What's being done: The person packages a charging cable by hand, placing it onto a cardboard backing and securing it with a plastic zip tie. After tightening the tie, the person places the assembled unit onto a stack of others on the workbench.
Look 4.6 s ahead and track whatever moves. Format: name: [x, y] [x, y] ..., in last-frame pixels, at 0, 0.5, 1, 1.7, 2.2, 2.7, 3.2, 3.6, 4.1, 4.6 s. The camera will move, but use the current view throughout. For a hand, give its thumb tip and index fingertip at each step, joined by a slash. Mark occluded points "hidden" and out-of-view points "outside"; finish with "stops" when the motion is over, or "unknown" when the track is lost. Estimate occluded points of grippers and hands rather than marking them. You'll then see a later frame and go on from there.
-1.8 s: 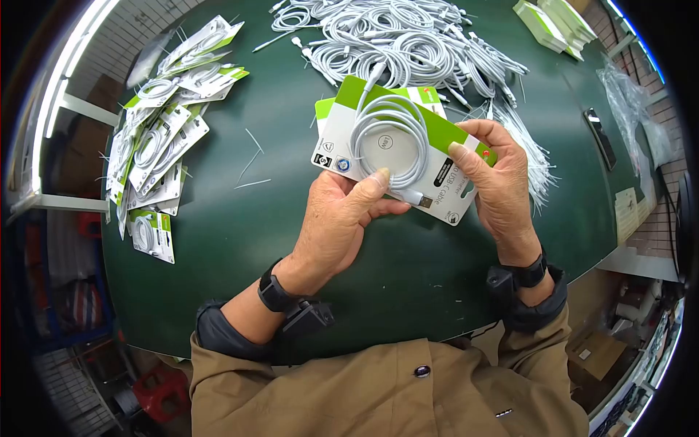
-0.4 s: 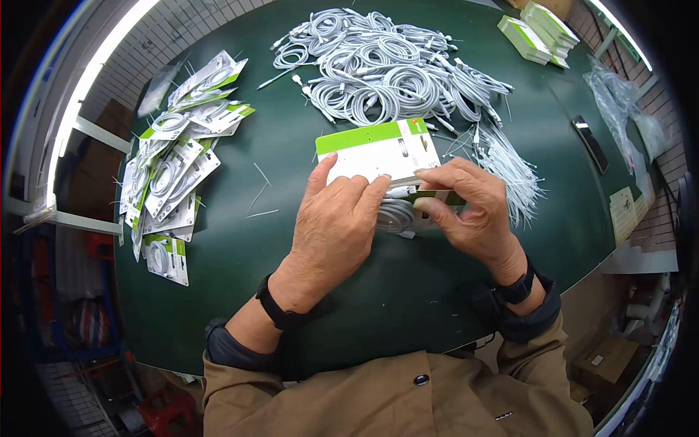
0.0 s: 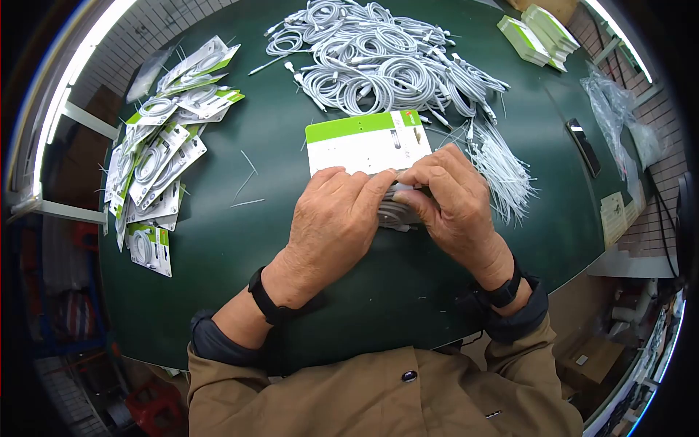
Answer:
green and white cardboard backing card: [398, 197] [397, 190] [389, 192] [388, 193] [383, 195] [386, 191] [391, 193] [406, 191] [401, 192] [424, 220]
coiled white charging cable: [394, 209] [390, 201] [391, 203] [392, 204] [390, 204] [392, 199] [385, 203] [387, 204] [386, 205] [411, 229]
left hand: [366, 205]/[389, 175] [368, 207]/[379, 182] [364, 209]/[376, 197] [366, 204]/[372, 198] [364, 207]/[370, 202] [366, 206]/[376, 198] [363, 199]/[370, 195] [361, 200]/[367, 195] [363, 202]/[368, 196] [381, 226]/[392, 223]
right hand: [401, 194]/[409, 179] [409, 191]/[421, 177] [402, 199]/[419, 190] [396, 217]/[406, 194] [407, 203]/[400, 192] [410, 199]/[406, 190] [416, 190]/[424, 171] [473, 167]/[475, 160] [459, 176]/[465, 175] [464, 154]/[468, 147]

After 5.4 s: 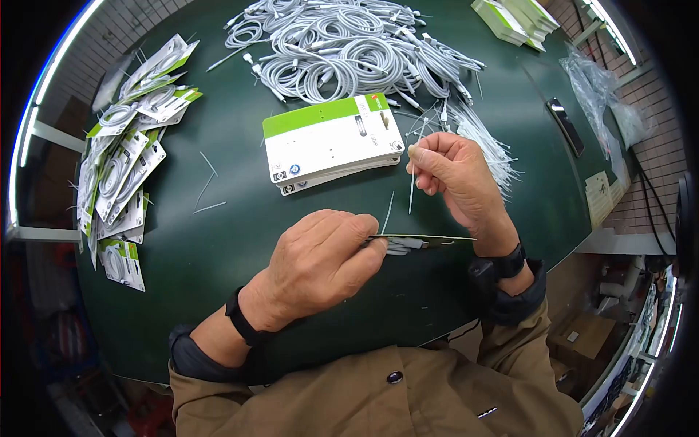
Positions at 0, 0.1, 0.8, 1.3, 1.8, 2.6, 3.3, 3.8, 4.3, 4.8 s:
green and white cardboard backing card: [402, 237] [402, 239] [405, 234] [405, 234] [406, 237] [385, 233] [358, 232] [362, 246] [368, 249] [368, 249]
coiled white charging cable: [399, 246] [400, 246] [395, 242] [397, 243] [398, 245] [370, 244] [353, 232] [361, 244] [365, 245] [366, 247]
white plastic zip tie: [413, 180] [409, 185] [394, 190] [389, 216] [397, 254] [381, 202] [356, 181] [368, 198] [368, 192] [363, 187]
left hand: [374, 249]/[377, 245] [376, 248]/[377, 244] [364, 242]/[374, 239] [361, 238]/[374, 238] [371, 241]/[376, 241] [337, 233]/[348, 222] [330, 218]/[339, 206] [340, 229]/[344, 220] [342, 229]/[345, 221] [342, 230]/[350, 219]
right hand: [413, 150]/[410, 156] [408, 153]/[406, 161] [395, 166]/[391, 173] [384, 194]/[383, 199] [384, 208]/[373, 219] [428, 148]/[419, 130] [360, 220]/[363, 199] [357, 211]/[361, 199] [356, 202]/[369, 194] [352, 190]/[361, 180]

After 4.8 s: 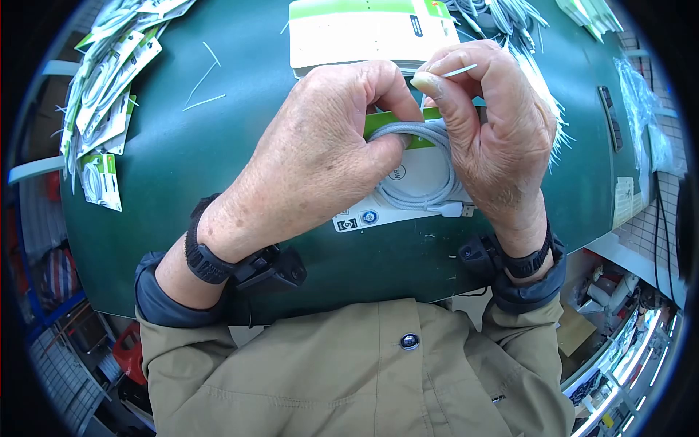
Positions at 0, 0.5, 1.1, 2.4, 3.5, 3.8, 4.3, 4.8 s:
green and white cardboard backing card: [415, 168] [416, 173] [414, 168] [402, 141] [398, 142] [397, 142] [397, 144] [397, 151]
coiled white charging cable: [413, 165] [414, 170] [414, 167] [396, 138] [395, 138] [394, 138] [394, 141] [394, 146]
white plastic zip tie: [435, 79] [435, 76] [423, 95] [417, 121] [416, 123] [415, 122] [411, 120] [407, 120]
left hand: [383, 136]/[397, 124] [387, 142]/[400, 130] [381, 140]/[394, 128] [360, 110]/[385, 94] [358, 112]/[383, 96] [358, 112]/[383, 95] [361, 112]/[385, 99] [363, 116]/[385, 103]
right hand: [418, 79]/[434, 68] [418, 72]/[435, 65] [418, 95]/[427, 74] [436, 141]/[442, 140] [425, 139]/[447, 148] [426, 141]/[445, 148] [421, 146]/[429, 150] [415, 155]/[426, 156]

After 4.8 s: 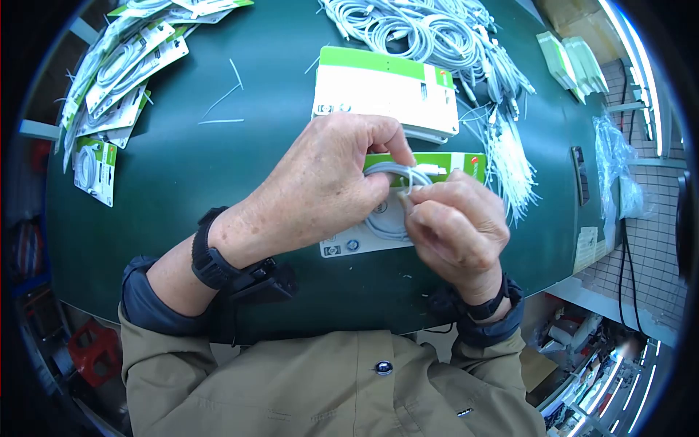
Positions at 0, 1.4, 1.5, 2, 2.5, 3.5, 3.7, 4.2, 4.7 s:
green and white cardboard backing card: [398, 204] [433, 219] [435, 217] [451, 231] [458, 247] [441, 219] [419, 182] [413, 180] [420, 173]
coiled white charging cable: [395, 200] [416, 220] [417, 219] [427, 237] [431, 255] [424, 221] [402, 192] [406, 187] [413, 179]
white plastic zip tie: [411, 181] [416, 207] [413, 211] hidden hidden [432, 169] [405, 170] [404, 137] [411, 137]
left hand: [375, 172]/[394, 163] [388, 194]/[420, 189] [390, 191]/[421, 189] [408, 219]/[426, 216] [419, 240]/[445, 232] [394, 206]/[433, 193] [385, 175]/[413, 143] [384, 169]/[400, 164] [382, 161]/[409, 158]
right hand: [412, 209]/[423, 212] [451, 200]/[422, 171] [435, 201]/[411, 183] [425, 196]/[428, 198] [437, 165]/[443, 175] [453, 144]/[445, 154] [515, 141]/[504, 138] [433, 178]/[446, 163] [436, 173]/[456, 164]

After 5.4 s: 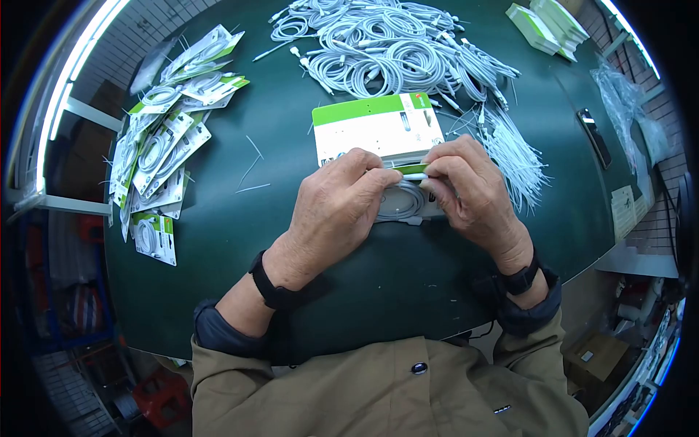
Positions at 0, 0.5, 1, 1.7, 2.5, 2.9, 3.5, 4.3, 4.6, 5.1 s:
green and white cardboard backing card: [406, 191] [431, 125] [416, 148] [436, 144] [427, 154] [422, 161] [425, 167] [420, 170] [430, 163] [441, 158]
coiled white charging cable: [400, 199] [422, 145] [423, 167] [442, 159] [432, 169] [431, 179] [429, 191] [425, 188] [433, 182] [441, 175]
white plastic zip tie: [387, 152] [385, 140] [397, 148] [413, 159] [404, 167] hidden hidden hidden hidden hidden
left hand: [367, 191]/[392, 175] [397, 161]/[383, 143] [432, 168]/[419, 112] [418, 206]/[442, 182] [425, 207]/[439, 193] [418, 180]/[437, 156] [425, 172]/[437, 153] [417, 168]/[428, 152] [420, 166]/[426, 147] [415, 157]/[426, 137]
right hand: [428, 186]/[434, 170] [451, 153]/[446, 123] [457, 147]/[429, 138] [473, 138]/[446, 138] [459, 141]/[435, 148] [449, 153]/[433, 153] [427, 179]/[426, 157] [440, 157]/[429, 156] [455, 153]/[440, 143] [458, 153]/[448, 142]

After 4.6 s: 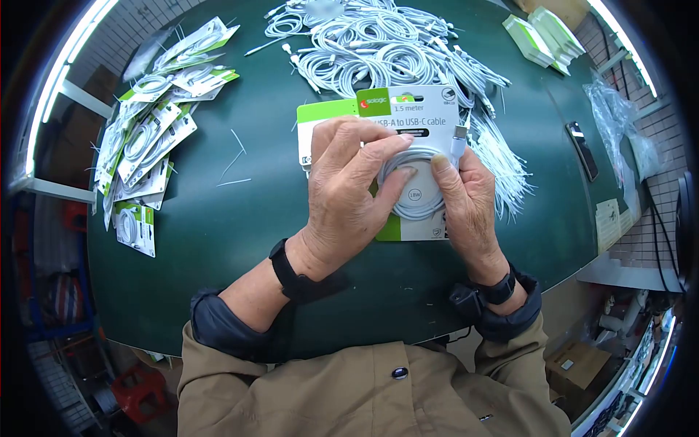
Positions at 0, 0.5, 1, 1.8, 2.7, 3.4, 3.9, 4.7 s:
green and white cardboard backing card: [411, 164] [422, 160] [417, 159] [402, 175] [415, 162] [436, 149] [426, 160] [432, 147]
coiled white charging cable: [413, 184] [421, 177] [417, 177] [406, 199] [418, 182] [434, 171] [432, 175] [428, 167]
left hand: [400, 167]/[407, 147] [396, 158]/[408, 138] [398, 162]/[407, 141] [408, 168]/[424, 158] [402, 162]/[408, 147] [416, 177]/[405, 145] [415, 204]/[416, 180] [413, 188]/[394, 154]
right hand: [436, 155]/[422, 145] [440, 156]/[431, 144] [439, 155]/[427, 141] [426, 165]/[412, 157] [442, 152]/[425, 141] [472, 145]/[449, 130] [463, 148]/[439, 137] [452, 152]/[446, 136]

